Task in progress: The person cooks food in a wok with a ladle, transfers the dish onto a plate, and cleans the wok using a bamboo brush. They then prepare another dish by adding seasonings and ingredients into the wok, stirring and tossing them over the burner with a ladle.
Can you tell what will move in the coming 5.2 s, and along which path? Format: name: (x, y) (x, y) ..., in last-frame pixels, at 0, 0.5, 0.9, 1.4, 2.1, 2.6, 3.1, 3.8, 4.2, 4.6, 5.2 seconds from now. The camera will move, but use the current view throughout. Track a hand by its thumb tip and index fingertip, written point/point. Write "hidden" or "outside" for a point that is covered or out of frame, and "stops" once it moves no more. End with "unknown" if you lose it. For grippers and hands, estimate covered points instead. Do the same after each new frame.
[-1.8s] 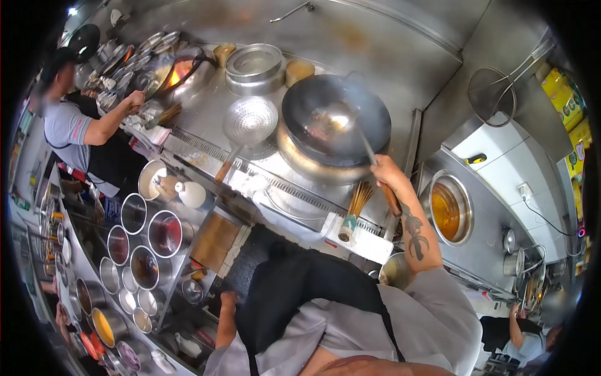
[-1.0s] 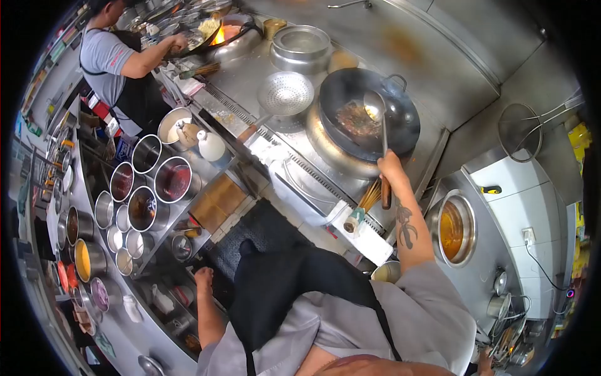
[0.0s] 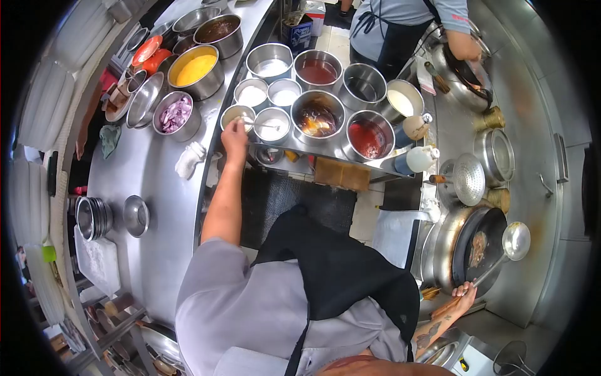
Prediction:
long steel ladle with wooden handle: (497, 264) (493, 221) (481, 198) (415, 137) (363, 124) (326, 143) (360, 141) (338, 153) (473, 208) (480, 276) (483, 289)
small metal seasoning spoon: (262, 125) (256, 121) (259, 122) (254, 129) (235, 125) (240, 98) (265, 122) (237, 111) (262, 126) hidden hidden
left hand: (243, 122)/(243, 125) (252, 120)/(251, 120) (252, 123)/(252, 124) (236, 124)/(239, 130) (223, 122)/(227, 125) (224, 99)/(225, 100) (255, 120)/(255, 121) (232, 103)/(233, 105) (238, 119)/(241, 124) (298, 167)/(297, 169) (393, 272)/(390, 267)
right hand: (473, 283)/(473, 281) (462, 255)/(469, 247) (451, 242)/(459, 232) (408, 210)/(408, 191) (378, 202)/(374, 179) (347, 201)/(341, 180) (373, 207)/(368, 187) (356, 210)/(349, 192) (453, 260)/(456, 245) (466, 288)/(472, 286) (473, 301)/(471, 299)

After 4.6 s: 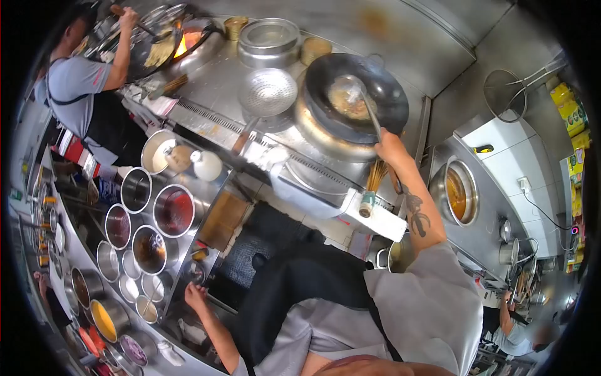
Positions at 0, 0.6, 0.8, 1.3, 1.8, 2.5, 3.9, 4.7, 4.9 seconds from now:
long steel ladle with wooden handle: (373, 119) (393, 118) (385, 120) (381, 116) (387, 118) (379, 115) (391, 121) (373, 113) (391, 113)
left hand: (190, 282)/(192, 282) (325, 222)/(320, 220) (315, 221)/(310, 220) (242, 243)/(241, 244) (245, 230)/(244, 230) (253, 217)/(249, 227) (359, 220)/(361, 217) (308, 158)/(309, 155) (342, 129)/(342, 118)
right hand: (378, 144)/(382, 134) (401, 137)/(399, 138) (387, 140)/(389, 136) (391, 136)/(387, 135) (391, 141)/(393, 135) (382, 137)/(384, 131) (397, 144)/(399, 135) (377, 134)/(376, 133) (394, 136)/(395, 134)

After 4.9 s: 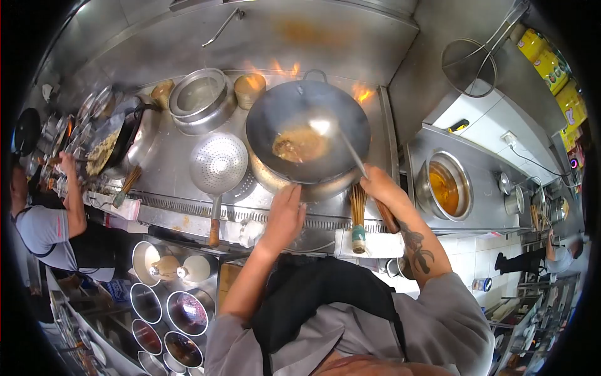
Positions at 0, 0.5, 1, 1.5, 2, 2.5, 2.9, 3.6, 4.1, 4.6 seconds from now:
long steel ladle with wooden handle: (351, 150) (341, 149) (327, 159) (346, 156) (337, 149) (336, 160) (324, 156) (333, 157) (346, 153) (336, 157)
left hand: (305, 204)/(301, 190) (322, 186)/(315, 189) (320, 186)/(313, 188) (318, 185)/(312, 187) (314, 214)/(312, 198) (259, 250)/(258, 243) (255, 248)/(254, 240) (257, 237)/(258, 229) (251, 237)/(252, 230) (252, 244)/(252, 237)
right hand: (363, 177)/(363, 172) (344, 175)/(347, 172) (338, 181)/(338, 175) (355, 181)/(356, 179) (344, 177)/(346, 169) (349, 189)/(346, 179) (339, 183)/(338, 176) (339, 182)/(340, 175) (350, 187)/(354, 177) (345, 186)/(348, 180)

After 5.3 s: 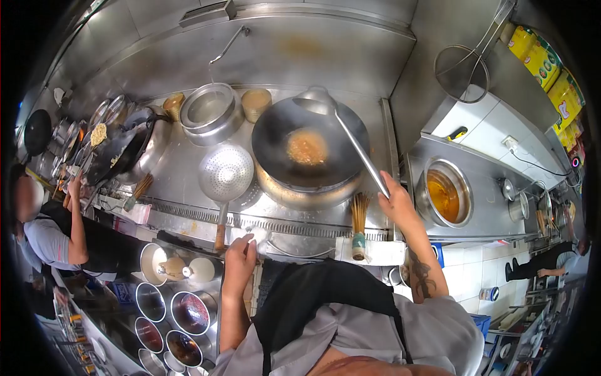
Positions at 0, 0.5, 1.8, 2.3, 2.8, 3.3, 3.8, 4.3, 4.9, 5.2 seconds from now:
long steel ladle with wooden handle: (357, 147) (370, 156) (328, 177) (286, 192) (360, 149) (345, 160) (332, 161) (341, 165) (330, 159) (345, 152)
left hand: (253, 243)/(252, 237) (259, 241)/(257, 235) (263, 293)/(261, 295) (264, 302)/(261, 305) (255, 303)/(251, 306) (254, 266)/(250, 269) (265, 258)/(261, 262) (259, 266)/(254, 270) (255, 275)/(250, 280) (260, 292)/(255, 293)
right hand: (380, 193)/(382, 172) (388, 188)/(392, 178) (552, 223)/(546, 202) (560, 228)/(559, 213) (393, 192)/(390, 176) (361, 192)/(358, 185) (349, 198)/(349, 183) (358, 201)/(358, 193) (341, 190)/(341, 186) (369, 192)/(367, 180)

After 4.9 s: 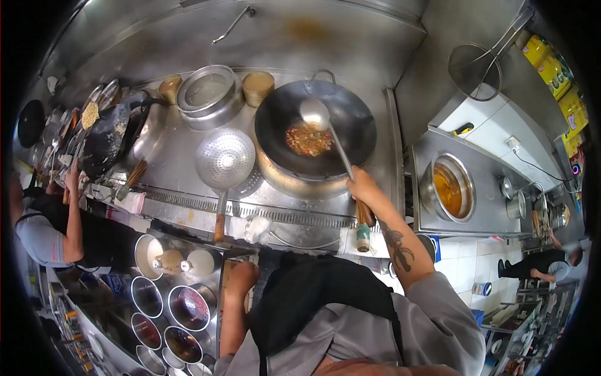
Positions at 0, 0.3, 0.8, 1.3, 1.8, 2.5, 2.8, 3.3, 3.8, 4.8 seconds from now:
long steel ladle with wooden handle: (339, 147) (355, 140) (355, 147) (347, 158) (347, 191) (354, 155) (359, 155) (362, 146) (364, 143) (356, 131)
small steel bowl for tofu slices: hidden hidden hidden hidden hidden outside (228, 287) (302, 119) (319, 105) outside
left hand: (257, 267)/(251, 271) (262, 284)/(256, 285) (293, 356)/(291, 357) outside outside outside (228, 303)/(224, 294) (288, 133)/(284, 137) (303, 125)/(302, 121) outside
right hand: (350, 179)/(349, 175) (378, 183)/(376, 170) (384, 176)/(379, 162) (369, 173)/(371, 176) (363, 193)/(368, 200) (368, 179)/(371, 180) (372, 185)/(368, 181) (371, 185)/(369, 181) (368, 179)/(367, 177) (380, 168)/(375, 154)

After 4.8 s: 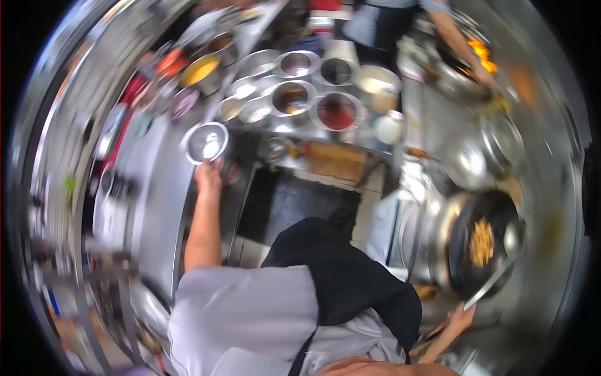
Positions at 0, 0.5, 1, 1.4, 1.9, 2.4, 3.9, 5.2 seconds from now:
long steel ladle with wooden handle: (494, 277) (508, 275) (504, 271) (505, 261) (494, 285) (495, 272) (491, 268) (491, 284)
small steel bowl for tofu slices: (206, 143) (156, 172) (156, 172) hidden hidden hidden hidden hidden
squeeze bottle of dark sauce: (381, 102) (381, 102) (381, 102) (387, 100) (405, 84) (508, 152) (471, 101) (398, 105)
left hand: (206, 159)/(204, 156) (194, 163)/(200, 165) (367, 110)/(363, 98) (395, 111)/(379, 90) (412, 99)/(405, 77) (495, 157)/(516, 140) (480, 112)/(476, 88) (385, 104)/(390, 92)
right hand: (462, 303)/(473, 298) (474, 297)/(479, 293) (471, 294)/(477, 287) (466, 282)/(472, 277) (457, 295)/(465, 292) (458, 292)/(464, 285) (459, 290)/(466, 285) (470, 293)/(469, 291)

